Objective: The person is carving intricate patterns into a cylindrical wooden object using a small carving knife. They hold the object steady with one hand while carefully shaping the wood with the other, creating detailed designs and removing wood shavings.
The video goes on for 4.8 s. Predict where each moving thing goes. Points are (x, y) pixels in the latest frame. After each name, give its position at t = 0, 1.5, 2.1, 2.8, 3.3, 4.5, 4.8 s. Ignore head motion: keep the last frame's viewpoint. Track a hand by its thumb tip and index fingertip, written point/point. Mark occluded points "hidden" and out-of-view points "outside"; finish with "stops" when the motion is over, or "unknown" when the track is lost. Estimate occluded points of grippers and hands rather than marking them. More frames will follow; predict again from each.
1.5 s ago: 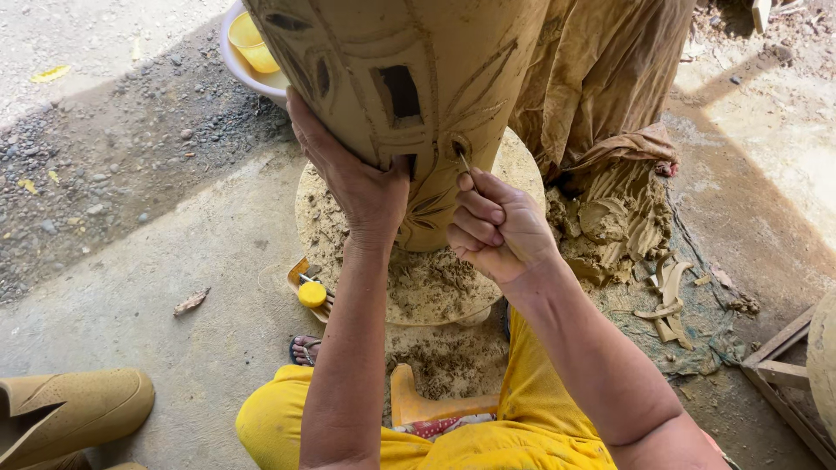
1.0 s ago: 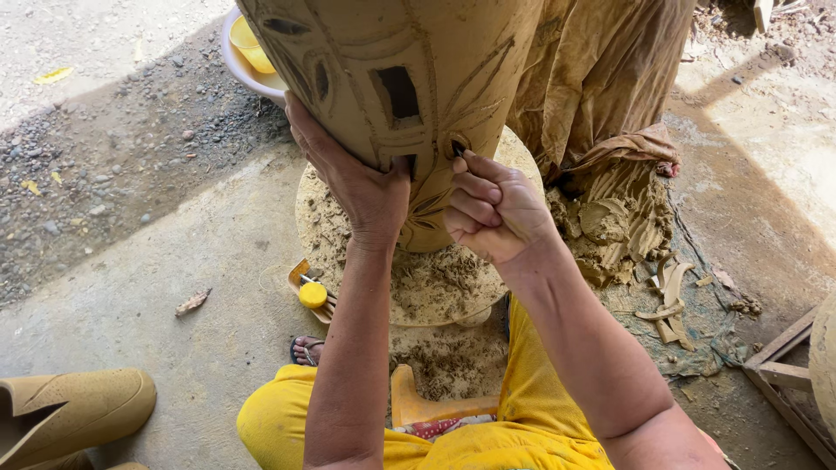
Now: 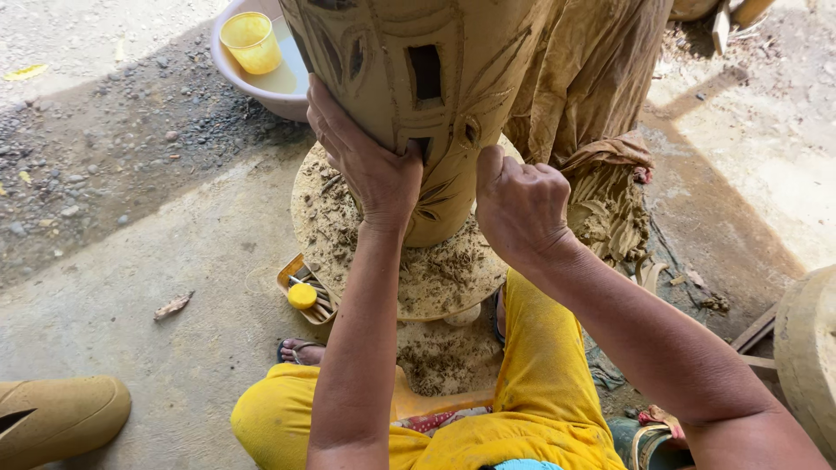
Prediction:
small carving knife: hidden hidden (474, 158) (462, 134) (478, 168) (479, 168) (459, 146)
right hand: (496, 167)/(497, 174) (488, 166)/(497, 166) (486, 174)/(486, 170) (468, 145)/(486, 148) (490, 170)/(482, 186) (484, 167)/(479, 184) (466, 146)/(457, 155)

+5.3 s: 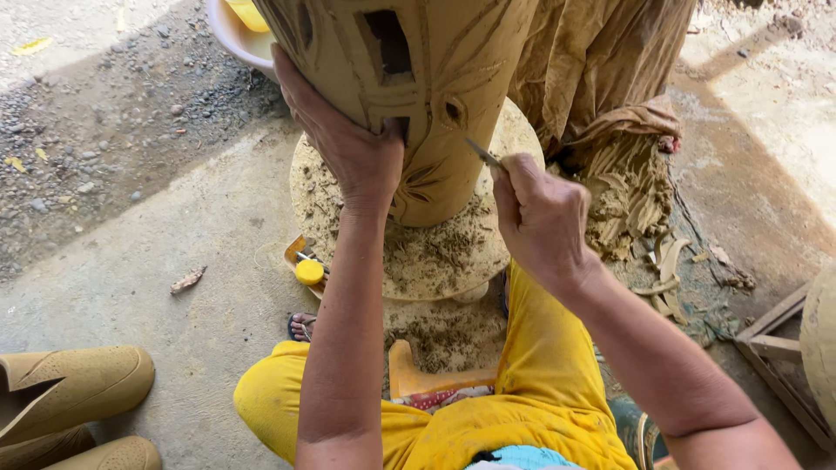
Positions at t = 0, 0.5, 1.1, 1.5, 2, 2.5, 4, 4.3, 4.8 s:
small carving knife: (491, 161) (477, 136) (492, 142) (515, 203) (467, 131) (472, 148) (475, 93) (477, 90) (495, 90)
left hand: (393, 101)/(280, 63) (395, 106)/(278, 52) (396, 103)/(278, 50) (448, 136)/(410, 77) (461, 273)/(462, 267) (399, 266)/(391, 258) (387, 105)/(279, 48) (383, 108)/(278, 44) (386, 101)/(278, 40)
right hand: (492, 163)/(499, 176) (483, 145)/(489, 153) (503, 154)/(508, 171) (521, 209)/(517, 219) (479, 124)/(473, 134) (488, 146)/(466, 162) (503, 86)/(487, 72) (504, 87)/(490, 68) (515, 85)/(506, 74)

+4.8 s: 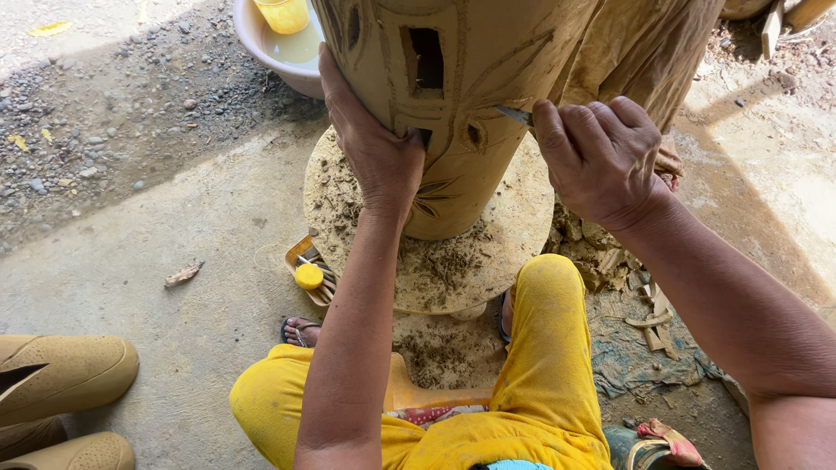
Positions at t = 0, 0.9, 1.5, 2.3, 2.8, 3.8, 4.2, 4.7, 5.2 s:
small carving knife: (524, 117) (506, 136) (498, 130) (534, 112) (531, 138) (535, 112) stops
tall carved tan cylinder vase: (441, 95) (441, 95) (440, 96) (437, 92) (435, 92) (431, 78) stops
left hand: (414, 117)/(324, 52) (412, 119)/(319, 56) (413, 119)/(321, 57) (410, 121)/(318, 58) (410, 125)/(313, 68) (438, 137)/(332, 95) (449, 136)/(343, 112) (463, 133)/(350, 120) (461, 133)/(351, 120)
right hand: (542, 115)/(537, 105) (517, 141)/(518, 125) (516, 133)/(512, 119) (552, 104)/(552, 93) (536, 156)/(525, 128) (538, 119)/(538, 122) (541, 115)/(538, 118) (539, 117)/(537, 117) (532, 115)/(530, 120)

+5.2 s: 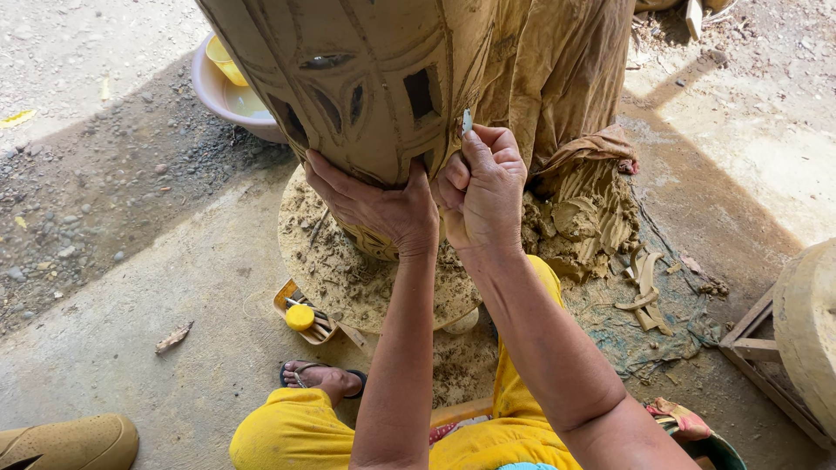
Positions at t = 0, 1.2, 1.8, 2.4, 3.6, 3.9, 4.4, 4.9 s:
small carving knife: (468, 124) (482, 131) (442, 129) (418, 144) (430, 137) (456, 131) (422, 140) (441, 134)
tall carved tan cylinder vase: (376, 108) (382, 120) (387, 125) (383, 130) (388, 125) stops
left hand: (415, 153)/(309, 158) (403, 163)/(296, 144) (380, 162)/(277, 120) (365, 166)/(273, 107) (373, 160)/(279, 103) stops
right hand: (471, 128)/(470, 132) (493, 120)/(477, 125) (460, 130)/(445, 120) (439, 147)/(431, 148) (451, 133)/(445, 140) (471, 135)/(459, 131) (432, 148)/(429, 140) (463, 135)/(453, 137)

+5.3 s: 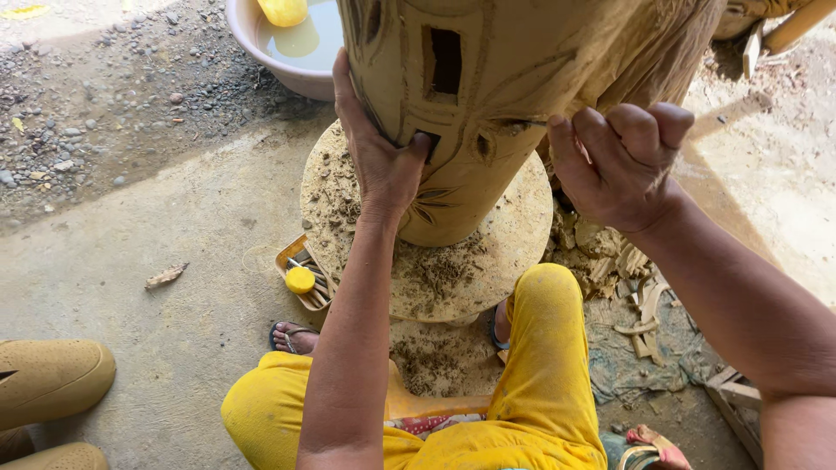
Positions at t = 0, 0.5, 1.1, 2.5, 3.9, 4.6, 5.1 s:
small carving knife: (539, 123) (531, 157) (558, 124) (559, 121) (618, 103) (599, 138) (601, 143)
tall carved tan cylinder vase: (452, 101) (451, 94) (454, 91) (449, 82) (496, 92) (493, 88) (482, 83)
round turntable: (426, 215) (426, 215) (429, 220) (427, 216) (453, 220) stops
left hand: (419, 138)/(337, 48) (426, 139)/(329, 61) (448, 143)/(342, 87) (468, 140)/(362, 112) (490, 132)/(390, 57) (471, 137)/(369, 59) (466, 136)/(359, 62)
right hand: (555, 132)/(548, 121) (548, 158)/(537, 161) (564, 124)/(553, 112) (570, 122)/(571, 127) (642, 98)/(654, 101) (601, 132)/(611, 136) (608, 153)/(608, 157)

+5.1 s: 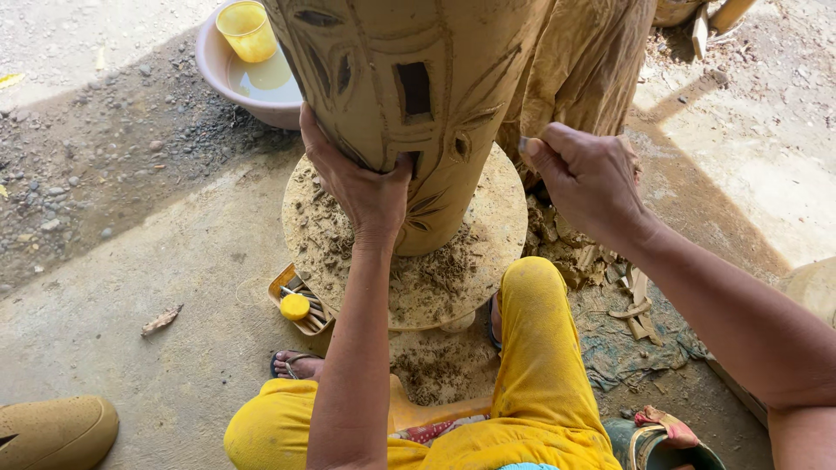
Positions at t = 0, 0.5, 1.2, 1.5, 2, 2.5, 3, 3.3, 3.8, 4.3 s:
small carving knife: (525, 145) (492, 204) (504, 150) (507, 145) (496, 137) (493, 126) (520, 146) (513, 139) (522, 135) (499, 124)
left hand: (409, 153)/(302, 103) (431, 208)/(412, 180) (399, 145)/(287, 100) (395, 145)/(292, 99) (400, 147)/(303, 107) (404, 141)/(310, 102) (402, 147)/(311, 98) (394, 148)/(301, 101) (404, 146)/(308, 102) (405, 147)/(316, 107)
right hand: (531, 153)/(534, 156) (506, 222)/(490, 206) (514, 140)/(510, 163) (518, 137)/(514, 157) (497, 126)/(496, 148) (493, 122)/(497, 148) (531, 140)/(526, 170) (522, 131)/(522, 164) (529, 125)/(526, 160) (501, 118)/(492, 138)

